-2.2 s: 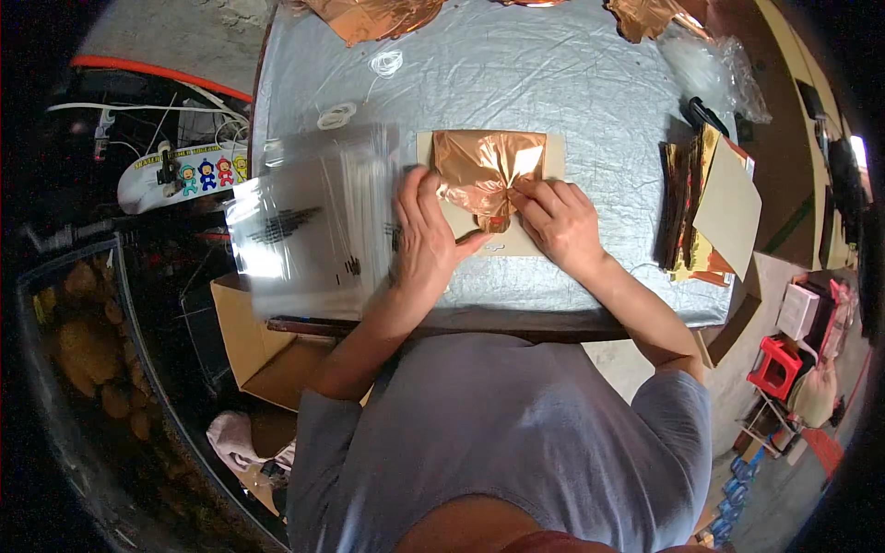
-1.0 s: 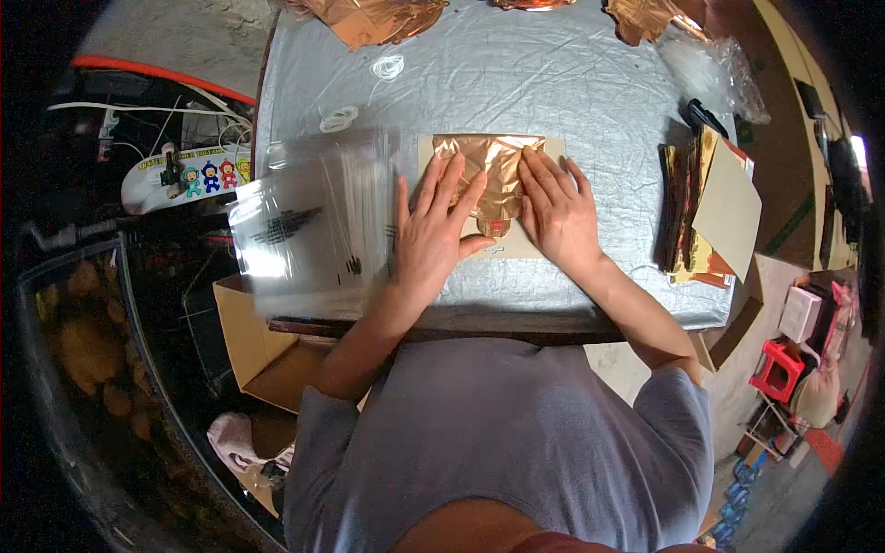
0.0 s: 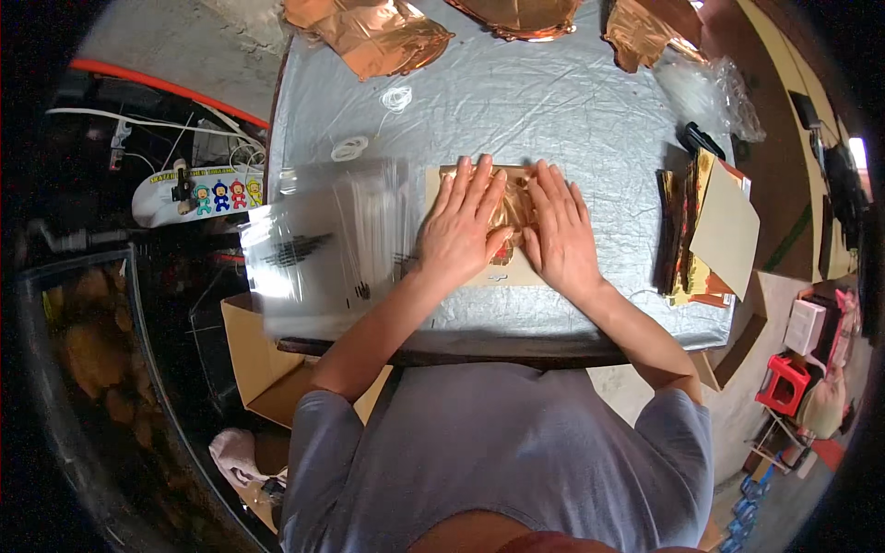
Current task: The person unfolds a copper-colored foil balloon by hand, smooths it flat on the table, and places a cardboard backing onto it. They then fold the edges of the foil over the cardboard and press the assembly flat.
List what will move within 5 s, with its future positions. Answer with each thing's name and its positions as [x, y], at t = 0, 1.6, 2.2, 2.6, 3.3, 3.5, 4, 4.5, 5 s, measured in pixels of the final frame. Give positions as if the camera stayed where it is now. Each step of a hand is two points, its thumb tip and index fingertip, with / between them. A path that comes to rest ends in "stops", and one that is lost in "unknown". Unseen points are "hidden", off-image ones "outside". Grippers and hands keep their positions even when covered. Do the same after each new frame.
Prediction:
beige cardboard backing sheet: [496, 227] [496, 227] [496, 227] [496, 227] [496, 227] [495, 225] [497, 225] [500, 271] [631, 273]
left hand: [508, 229]/[500, 172] [478, 218]/[455, 167] [500, 208]/[499, 159] stops
right hand: [531, 226]/[535, 183] [512, 213]/[509, 162] [508, 213]/[508, 164] [552, 187]/[547, 155] [554, 178]/[569, 165] [555, 174]/[565, 168] [556, 174]/[565, 172] [559, 217]/[566, 212] [690, 188]/[690, 187]

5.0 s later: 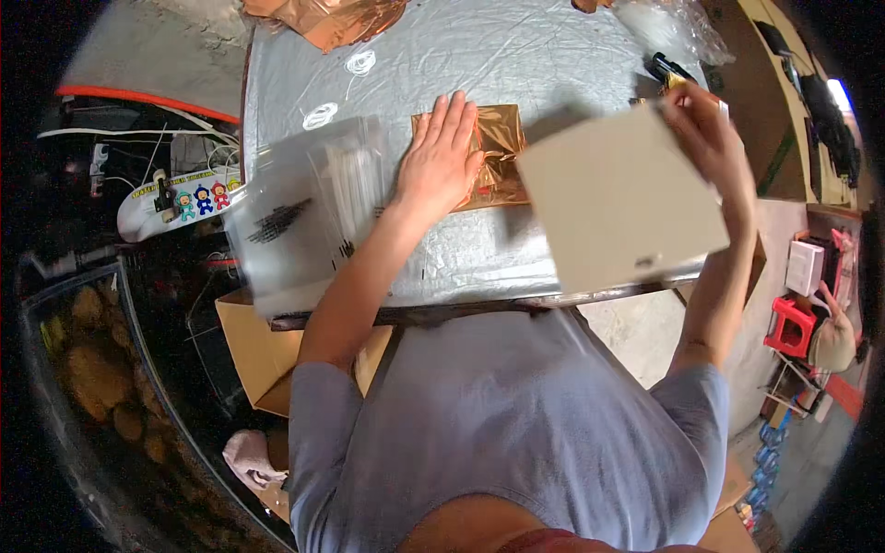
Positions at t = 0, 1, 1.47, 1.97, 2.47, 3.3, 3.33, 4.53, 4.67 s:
folded copper foil balloon: hidden [480, 157] [481, 155] [481, 153] [468, 120] [448, 64] [453, 69] [490, 107] [491, 107]
beige cardboard backing sheet: [622, 198] [569, 52] stops
right hand: [670, 110]/[670, 110] [499, 114]/[515, 98] [503, 119]/[516, 114] [504, 122]/[504, 118] [499, 95]/[515, 100] [573, 36]/[556, 33] [569, 41]/[552, 39] [536, 89]/[524, 91] [535, 91]/[523, 93]

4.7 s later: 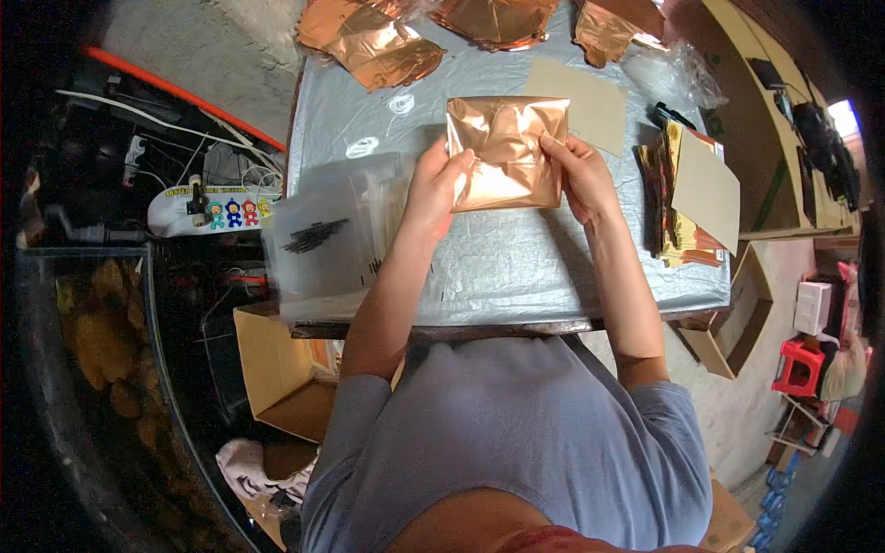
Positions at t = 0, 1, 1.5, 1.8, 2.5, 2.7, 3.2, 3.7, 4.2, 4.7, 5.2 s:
folded copper foil balloon: [506, 152] [505, 159] [504, 160] [501, 163] [501, 166] [502, 166] [507, 180] [506, 184] [494, 179] [491, 186] [489, 186]
left hand: [471, 151]/[476, 132] [469, 156]/[476, 132] [470, 158]/[474, 140] [467, 162]/[472, 146] [467, 166]/[474, 143] [463, 168]/[469, 149] [468, 180]/[474, 170] [465, 183]/[470, 173] [446, 178]/[458, 159] [446, 189]/[457, 159] [446, 188]/[457, 167]
right hand: [544, 138]/[534, 140] [556, 142]/[548, 141] [555, 144]/[547, 143] [551, 147]/[544, 144] [552, 148]/[545, 145] [565, 142]/[548, 139] [573, 137]/[565, 123] [612, 139]/[609, 146] [590, 157]/[584, 175] [561, 166]/[548, 162] [563, 175]/[553, 174]

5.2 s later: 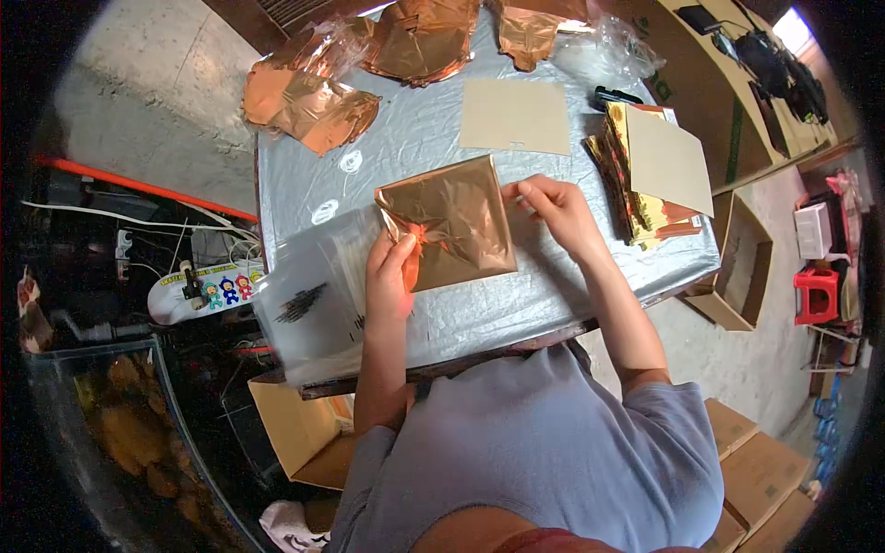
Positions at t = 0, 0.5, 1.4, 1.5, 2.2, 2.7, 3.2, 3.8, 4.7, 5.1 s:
folded copper foil balloon: [448, 223] [424, 222] [409, 215] [411, 216] [459, 245] [474, 254] [475, 277] [463, 242] [462, 234] [461, 230]
beige cardboard backing sheet: [516, 115] [514, 115] [473, 199] [460, 232] [463, 257] stops
left hand: [407, 236]/[414, 213] [382, 243]/[386, 221] [371, 238]/[372, 224] [376, 232]/[376, 217] [415, 248]/[424, 229] [436, 252]/[448, 231] [455, 261]/[470, 247] [400, 169]/[429, 172] [502, 310]/[495, 267] [484, 290]/[487, 270]
right hand: [515, 194]/[507, 194] [516, 166]/[511, 152] [483, 239]/[478, 231] [475, 280]/[470, 270] [486, 177]/[485, 176] [474, 197]/[489, 216] [477, 220]/[480, 228] [496, 203]/[495, 209] [518, 203]/[526, 196] [518, 206]/[525, 199]

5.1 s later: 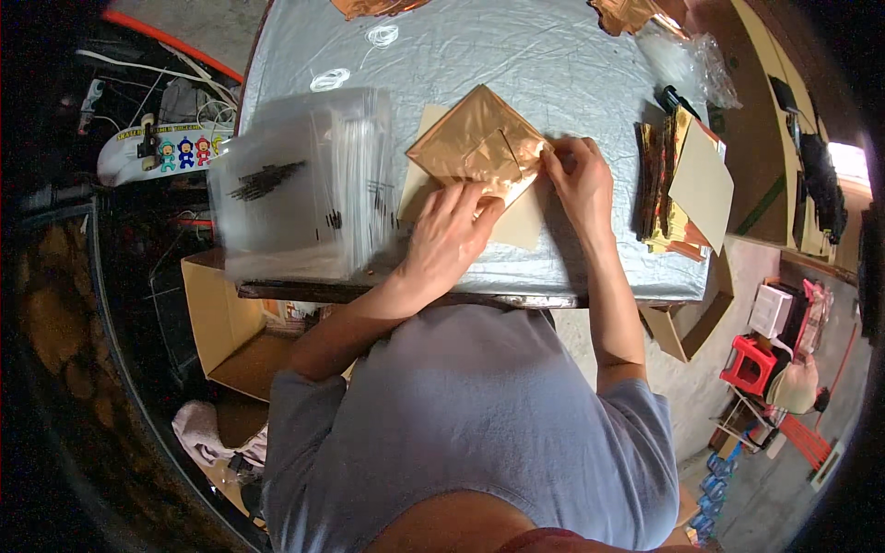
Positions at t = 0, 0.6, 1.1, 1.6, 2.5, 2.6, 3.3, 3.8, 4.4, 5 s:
left hand: [483, 224]/[495, 203] [413, 207]/[404, 159] [436, 222]/[448, 185] [431, 223]/[448, 186] [490, 251]/[499, 187] unknown
right hand: [549, 152]/[557, 148] [562, 186]/[559, 167] [528, 217]/[531, 176] [526, 219]/[527, 180] [553, 184]/[545, 154] [554, 181]/[546, 152] [563, 121]/[550, 111] [562, 120]/[547, 104] [564, 118]/[545, 98] [549, 119]/[529, 103]

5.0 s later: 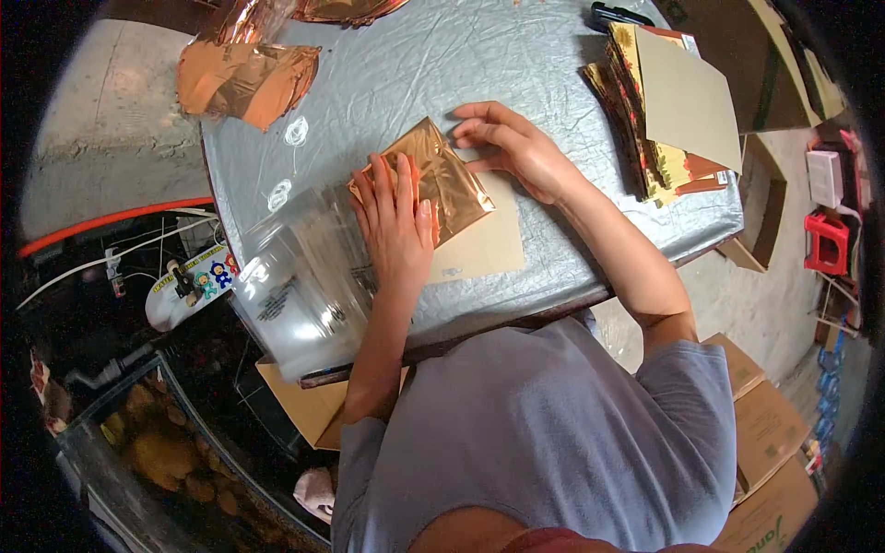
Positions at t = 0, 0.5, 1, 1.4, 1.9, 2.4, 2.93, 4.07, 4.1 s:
folded copper foil balloon: [421, 188] [421, 189] [430, 195] [433, 201] [427, 204] [428, 213] stops
right hand: [477, 125]/[454, 117] [508, 102]/[485, 93] [498, 140]/[485, 140] [503, 132]/[484, 125] [472, 122]/[474, 113] [465, 138]/[473, 133] [475, 144]/[481, 133] stops

